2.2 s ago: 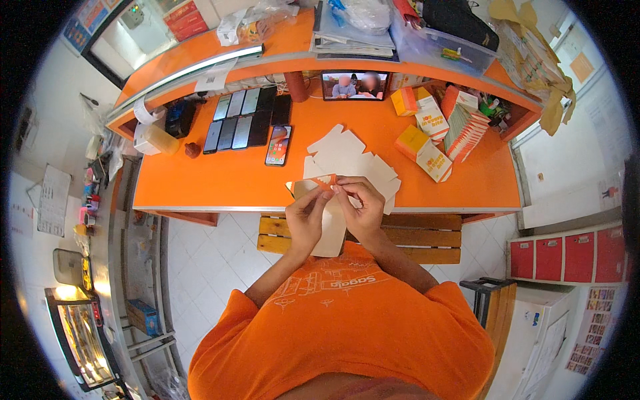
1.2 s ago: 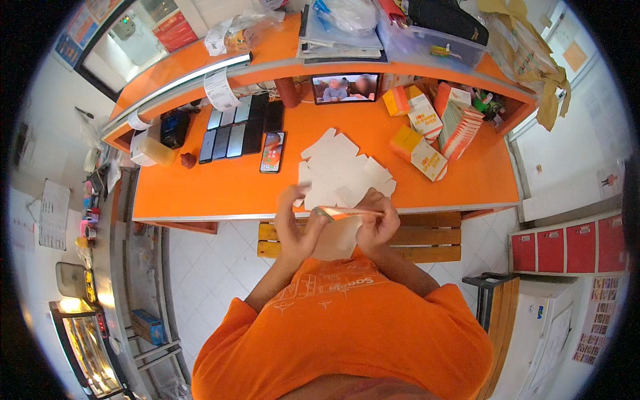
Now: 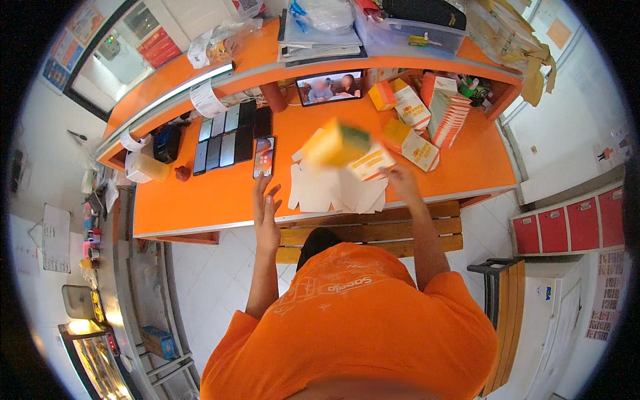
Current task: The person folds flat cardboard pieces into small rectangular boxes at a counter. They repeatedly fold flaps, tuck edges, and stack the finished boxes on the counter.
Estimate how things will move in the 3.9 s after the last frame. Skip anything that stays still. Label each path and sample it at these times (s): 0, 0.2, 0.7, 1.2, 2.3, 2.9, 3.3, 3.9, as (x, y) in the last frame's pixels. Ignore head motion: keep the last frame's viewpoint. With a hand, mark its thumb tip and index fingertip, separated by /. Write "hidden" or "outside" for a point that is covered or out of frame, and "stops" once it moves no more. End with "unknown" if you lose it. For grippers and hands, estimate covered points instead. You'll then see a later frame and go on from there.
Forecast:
printed cardboard food box: (348, 150) (404, 127) (411, 139) stops
printed cardboard food box: (335, 180) (335, 180) (332, 171) (255, 170) (258, 222) (265, 220) (259, 223) (249, 182)
left hand: (276, 197)/(266, 177) (270, 200)/(265, 183) (298, 208)/(304, 198) (316, 206)/(322, 204) (284, 221)/(273, 210) (297, 230)/(287, 217) (288, 222)/(278, 209) (280, 200)/(273, 190)
right hand: (378, 172)/(378, 172) (412, 156)/(420, 156) (347, 195)/(349, 191) (329, 203)/(329, 192) (321, 207)/(318, 203) (316, 210)/(316, 202) (312, 218)/(309, 209) (325, 199)/(327, 179)

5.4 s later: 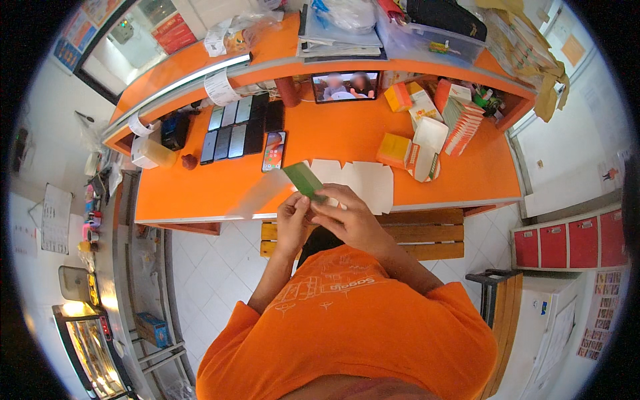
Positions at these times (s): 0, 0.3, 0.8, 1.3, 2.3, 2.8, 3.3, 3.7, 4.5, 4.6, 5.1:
printed cardboard food box: (295, 188) (308, 195) (302, 187) (291, 193) (319, 184) (329, 202) (314, 186) (316, 197) (312, 204) (314, 204) (307, 208)
left hand: (308, 201)/(311, 195) (277, 188)/(291, 181) (306, 200)/(305, 187) (315, 201)/(315, 197) (330, 211)/(336, 200) (324, 209)/(329, 204) (306, 198)/(312, 193) (325, 208)/(328, 200) (328, 211)/(327, 200) (330, 210)/(328, 199) (311, 196)/(321, 193)
right hand: (320, 218)/(316, 203) (340, 206)/(336, 189) (336, 209)/(335, 205) (326, 198)/(330, 195) (335, 210)/(335, 198) (330, 212)/(329, 189) (323, 226)/(333, 182) (329, 206)/(338, 186) (335, 202)/(334, 200) (335, 200)/(335, 198) (328, 219)/(321, 198)

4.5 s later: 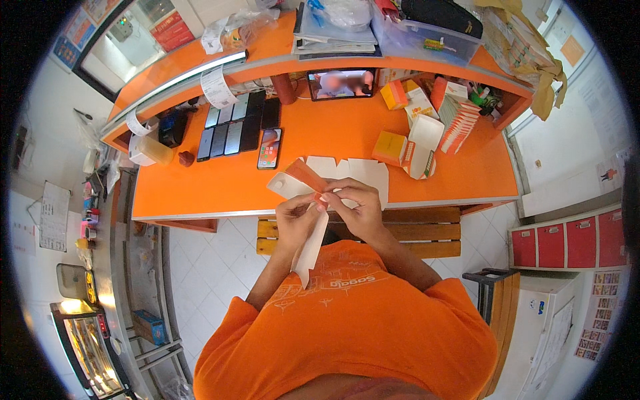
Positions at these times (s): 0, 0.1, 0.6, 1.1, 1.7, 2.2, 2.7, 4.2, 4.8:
printed cardboard food box: (305, 200) (307, 200) (300, 203) (314, 206) (334, 184) (315, 213) (329, 191) (313, 208) (322, 205)
left hand: (322, 207)/(320, 195) (323, 206)/(321, 195) (304, 192)/(314, 189) (265, 196)/(319, 190) (302, 213)/(303, 199) (306, 219)/(309, 212) (307, 202)/(289, 182) (308, 197)/(304, 188) (317, 198)/(316, 192)
right hand: (327, 197)/(327, 195) (328, 195)/(328, 194) (321, 215)/(314, 194) (328, 211)/(340, 168) (340, 185)/(367, 159) (317, 214)/(318, 182) (345, 178)/(343, 177) (328, 205)/(330, 194) (326, 197)/(328, 190)

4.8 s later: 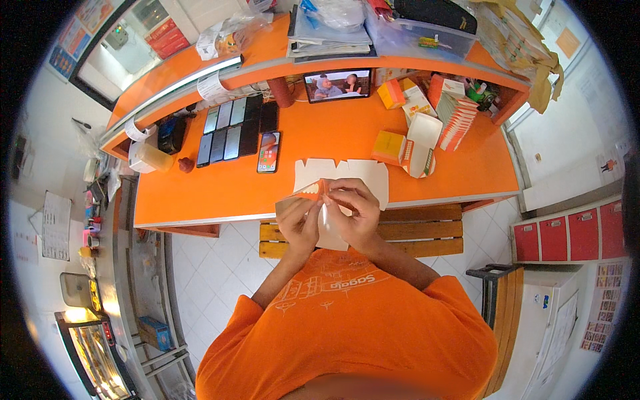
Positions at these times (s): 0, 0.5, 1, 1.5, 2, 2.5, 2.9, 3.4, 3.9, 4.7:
printed cardboard food box: (322, 208) (311, 198) (305, 203) (311, 198) (299, 205) (281, 196) (279, 187) (283, 192) (313, 197) (315, 210)
left hand: (317, 201)/(316, 195) (312, 199)/(311, 184) (328, 211)/(328, 199) (282, 193)/(298, 182) (302, 196)/(313, 188) (322, 208)/(321, 197) (316, 202)/(313, 190) (314, 194)/(316, 188) (348, 221)/(332, 181) (342, 229)/(303, 188)
right hand: (326, 200)/(328, 192) (315, 219)/(315, 186) (327, 201)/(320, 201) (334, 219)/(333, 198) (336, 202)/(336, 186) (336, 202)/(335, 198) (327, 203)/(328, 199) (327, 196)/(327, 189) (339, 188)/(358, 195) (326, 199)/(332, 201)

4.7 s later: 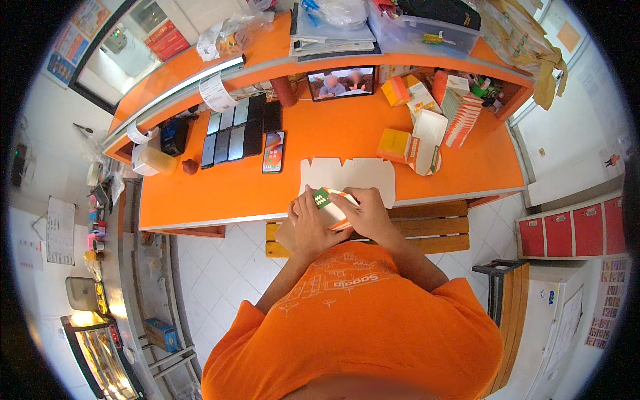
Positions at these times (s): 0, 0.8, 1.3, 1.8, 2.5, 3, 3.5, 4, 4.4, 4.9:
printed cardboard food box: (322, 210) (333, 207) (332, 212) (341, 179) (432, 122) stops
printed cardboard food box: (348, 178) (348, 178) (348, 178) (348, 178) (348, 178) (347, 182) (304, 187) (286, 177) (293, 176) (292, 184)
left hand: (350, 228)/(310, 188) (340, 226)/(317, 186) (330, 221)/(326, 207) (331, 202)/(326, 177) (330, 209)/(332, 199) (331, 210)/(334, 202) (325, 206)/(331, 201) (318, 205)/(323, 201) (306, 200)/(303, 194) (297, 205)/(306, 192)
right hand: (333, 199)/(339, 201) (355, 182)/(339, 183) (345, 201)/(341, 184) (342, 223)/(355, 181) (371, 216)/(367, 193) (373, 205)/(368, 194) (343, 201)/(344, 201) (332, 207)/(326, 193) (345, 194)/(344, 186) (333, 212)/(331, 205)

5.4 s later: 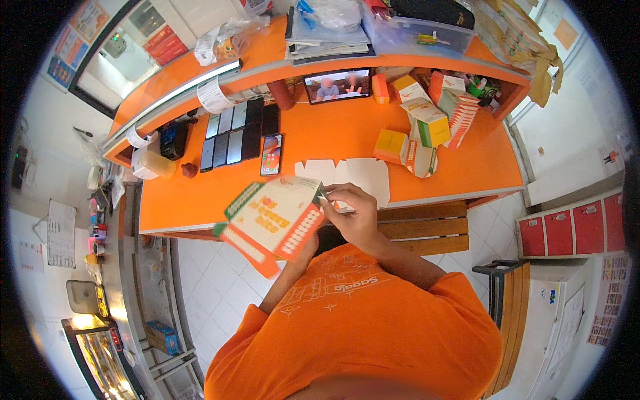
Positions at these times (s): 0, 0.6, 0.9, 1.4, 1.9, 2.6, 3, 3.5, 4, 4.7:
printed cardboard food box: (277, 216) (271, 218) (291, 203) (285, 194) (290, 201) (287, 209) (290, 190) (290, 195) (304, 202) (301, 212)
left hand: (304, 214)/(306, 199) (302, 213)/(306, 195) (321, 224)/(319, 212) (308, 209)/(303, 199) (309, 203)/(306, 194) (323, 217)/(325, 209) (321, 218)/(316, 207) (310, 210)/(313, 204) (274, 197)/(284, 186) (317, 202)/(314, 197)
right hand: (324, 204)/(328, 198) (317, 220)/(314, 211) (327, 212)/(323, 199) (328, 202)/(331, 181) (333, 206)/(328, 190) (324, 215)/(320, 199) (331, 209)/(328, 209) (323, 218)/(319, 210) (336, 208)/(335, 197) (330, 204)/(333, 203)

